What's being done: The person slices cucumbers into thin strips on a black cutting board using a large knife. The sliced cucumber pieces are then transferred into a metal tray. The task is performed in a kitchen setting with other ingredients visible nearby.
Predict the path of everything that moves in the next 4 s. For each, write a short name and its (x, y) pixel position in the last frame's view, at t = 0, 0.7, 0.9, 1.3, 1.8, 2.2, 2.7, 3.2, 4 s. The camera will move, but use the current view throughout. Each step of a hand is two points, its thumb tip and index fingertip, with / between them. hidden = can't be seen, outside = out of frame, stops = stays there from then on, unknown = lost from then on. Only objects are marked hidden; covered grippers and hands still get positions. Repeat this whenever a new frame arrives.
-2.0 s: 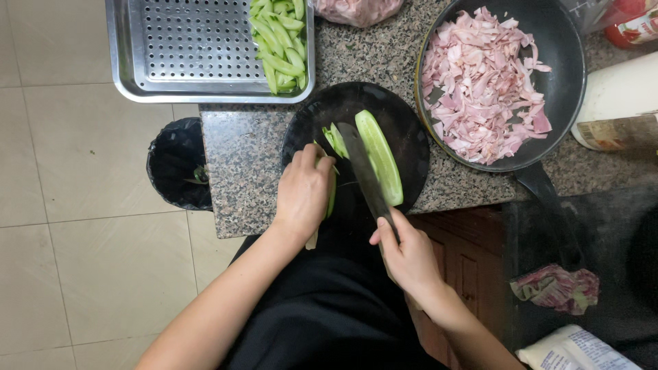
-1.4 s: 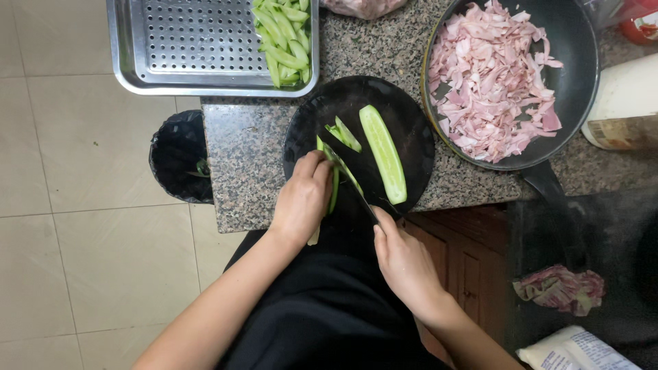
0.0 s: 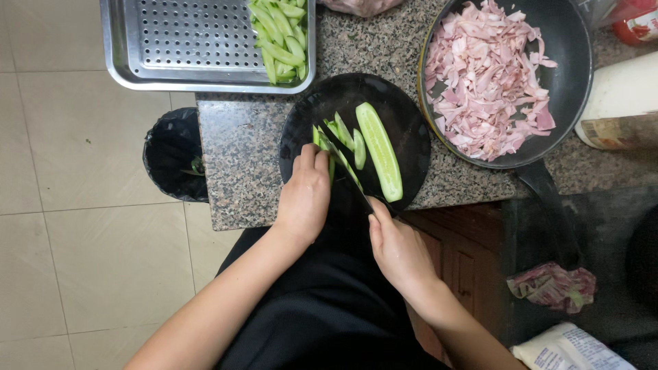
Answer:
large kitchen knife: (356, 185) (356, 185) (350, 183) (351, 184) (348, 182) (341, 178) (353, 187) (347, 192) (338, 179)
partly cut cucumber half: (326, 159) (325, 161) (326, 161) (326, 164) (327, 168) (327, 169) (326, 169) stops
left hand: (327, 170)/(323, 159) (326, 168)/(322, 161) (325, 168)/(322, 162) (323, 170)/(320, 164) (320, 171)/(318, 168) (318, 171)/(318, 168) (323, 175)/(318, 170) (322, 177)/(318, 172) (321, 186)/(319, 171)
right hand: (373, 219)/(367, 199) (370, 219)/(364, 201) (361, 210)/(357, 194) (368, 222)/(363, 205) (367, 214)/(361, 198) (356, 211)/(353, 196) (368, 221)/(364, 205) (366, 227)/(362, 211) (352, 215)/(350, 200)

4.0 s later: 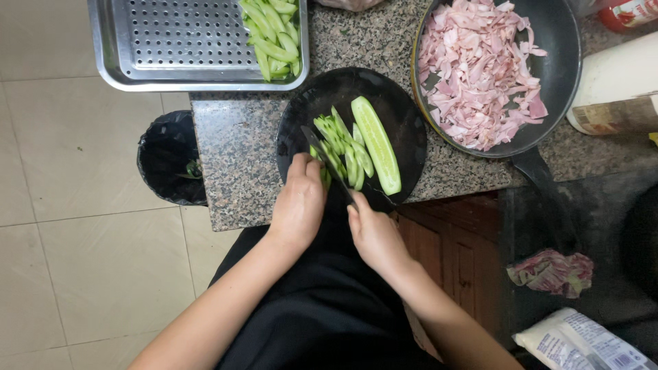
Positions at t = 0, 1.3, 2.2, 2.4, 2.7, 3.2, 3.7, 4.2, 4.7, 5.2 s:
large kitchen knife: (335, 175) (339, 166) (342, 161) (346, 177) (337, 172) (344, 179) (343, 168) (337, 174) (341, 174) (346, 186)
right hand: (351, 210)/(348, 195) (354, 198)/(356, 185) (356, 194)/(357, 181) (363, 209)/(361, 195) (350, 203)/(352, 190) (360, 211)/(360, 200) (357, 204)/(360, 190) (351, 208)/(352, 194) (355, 205)/(355, 191) (362, 219)/(359, 206)

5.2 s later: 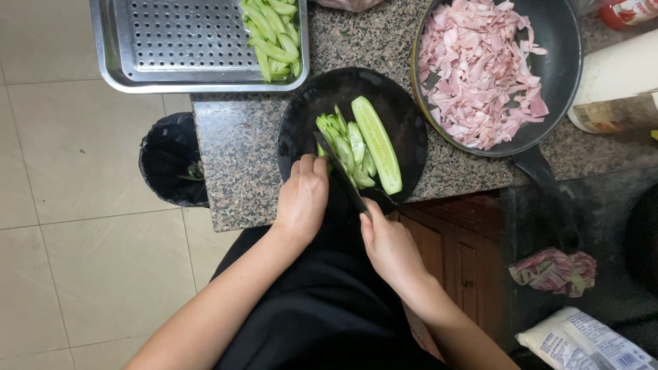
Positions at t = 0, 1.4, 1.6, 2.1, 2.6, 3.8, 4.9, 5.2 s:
large kitchen knife: (347, 185) (343, 173) (342, 175) (346, 157) (349, 178) (398, 243) (394, 213) (382, 192)
long cucumber half: (377, 145) (377, 145) (377, 145) (377, 145) (377, 145) (386, 151) (400, 132) (398, 130)
left hand: (325, 169)/(319, 166) (325, 168)/(320, 168) (326, 167)/(320, 170) (326, 165)/(325, 165) (335, 165)/(333, 161) (386, 121)/(391, 126) (402, 104)/(411, 81) (379, 155)/(348, 105)
right hand: (363, 218)/(360, 205) (361, 205)/(361, 192) (358, 206)/(358, 193) (362, 195)/(361, 181) (360, 218)/(367, 186) (409, 287)/(405, 276) (406, 247)/(405, 238) (392, 227)/(383, 222)

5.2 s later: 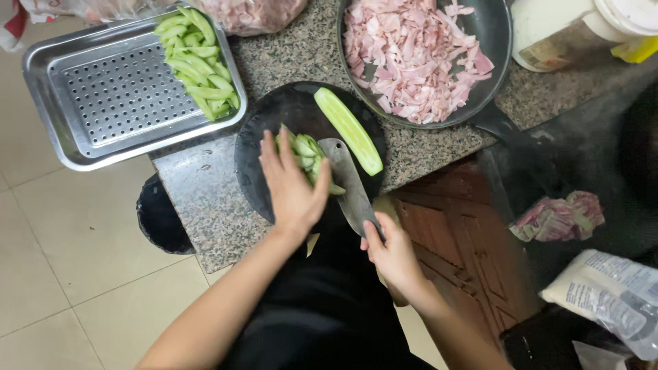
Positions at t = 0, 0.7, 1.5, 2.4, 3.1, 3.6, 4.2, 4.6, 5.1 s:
large kitchen knife: (353, 193) (338, 201) (234, 112) (254, 103) (265, 107) (265, 115) (319, 122) (416, 128) (387, 161)
long cucumber half: (349, 131) (349, 131) (349, 131) (349, 131) (349, 131) (349, 131) (349, 131) (353, 135) (313, 155)
bunch of cucumber slices: (307, 157) (303, 148) (185, 45) (174, 56) (164, 65) (187, 79) stops
left hand: (329, 162)/(283, 125) (320, 156)/(304, 130) (196, 50)/(172, 21) (187, 54)/(143, 13) (74, 50)/(95, 31) (176, 113)/(161, 87) (151, 98)/(136, 65) (358, 132)/(373, 123) (309, 170)/(318, 166)
right hand: (370, 225)/(363, 222) (336, 214)/(328, 209) (233, 124)/(232, 125) (274, 135)/(276, 134) (285, 146)/(285, 142) (286, 156)/(286, 151) (328, 170)/(328, 176) (403, 189)/(409, 176) (389, 211)/(392, 194)

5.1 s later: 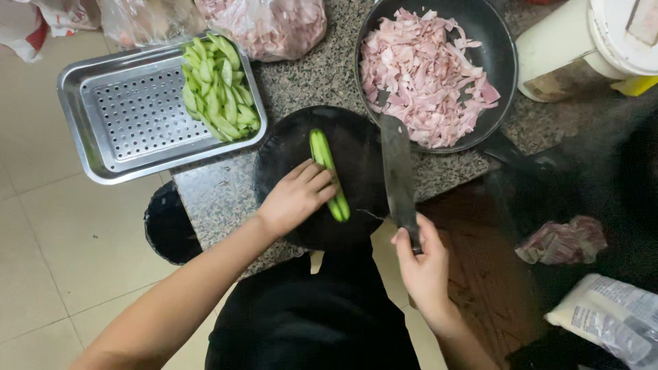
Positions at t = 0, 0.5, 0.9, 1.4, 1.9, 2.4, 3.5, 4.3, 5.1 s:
large kitchen knife: (400, 183) (343, 186) (338, 188) (338, 187) (342, 183) (344, 183) (339, 179) (343, 186) (346, 191)
long cucumber half: (329, 175) (321, 180) (323, 178) (323, 178) (324, 179) (324, 180) (324, 183) (326, 186) (326, 189)
left hand: (325, 189)/(334, 186) (312, 182)/(310, 156) (308, 176)/(308, 154) (310, 170)/(308, 157) (309, 169)/(308, 157) (310, 171)/(309, 160) (309, 170)/(308, 165) (308, 175)/(308, 172) (310, 177)/(310, 175)
right hand: (402, 231)/(404, 214) (360, 219)/(353, 192) (359, 224)/(350, 196) (360, 219)/(351, 195) (363, 212)/(354, 190) (361, 211)/(352, 192) (359, 204)/(351, 189) (366, 212)/(356, 196) (370, 221)/(362, 205)

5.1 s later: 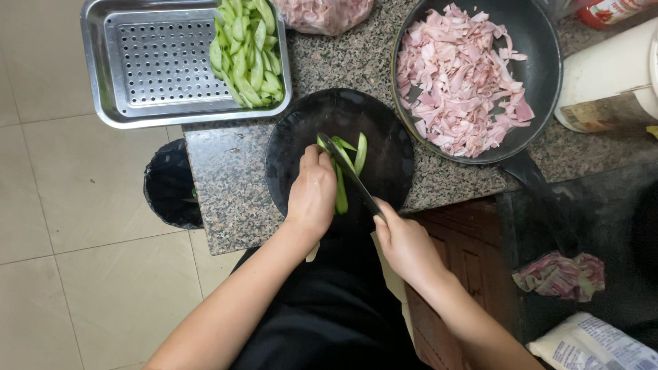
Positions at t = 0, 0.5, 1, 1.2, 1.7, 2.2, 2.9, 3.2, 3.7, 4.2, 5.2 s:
large kitchen knife: (358, 185) (355, 179) (350, 177) (349, 172) (350, 179) (348, 178) (345, 178) (346, 175) (342, 174) (341, 179) (346, 188)
long cucumber half: (337, 179) (338, 180) (338, 182) (332, 177) (324, 160) (325, 163) (326, 166) (326, 167) (326, 169) stops
left hand: (325, 163)/(325, 161) (324, 164)/(324, 165) (335, 185)/(328, 167) (342, 221)/(337, 178) (326, 192)/(322, 159) (320, 169)/(320, 155) (319, 168)/(320, 154) (320, 167)/(319, 155) (317, 169)/(318, 155) (316, 169)/(317, 157) (321, 180)/(319, 167)
right hand: (377, 220)/(371, 202) (375, 215)/(369, 198) (366, 206)/(363, 193) (365, 203)/(361, 188) (367, 213)/(361, 194) (364, 214)/(360, 197) (357, 209)/(356, 193) (363, 212)/(359, 195) (359, 208)/(355, 193) (357, 215)/(354, 200) (364, 223)/(357, 204)

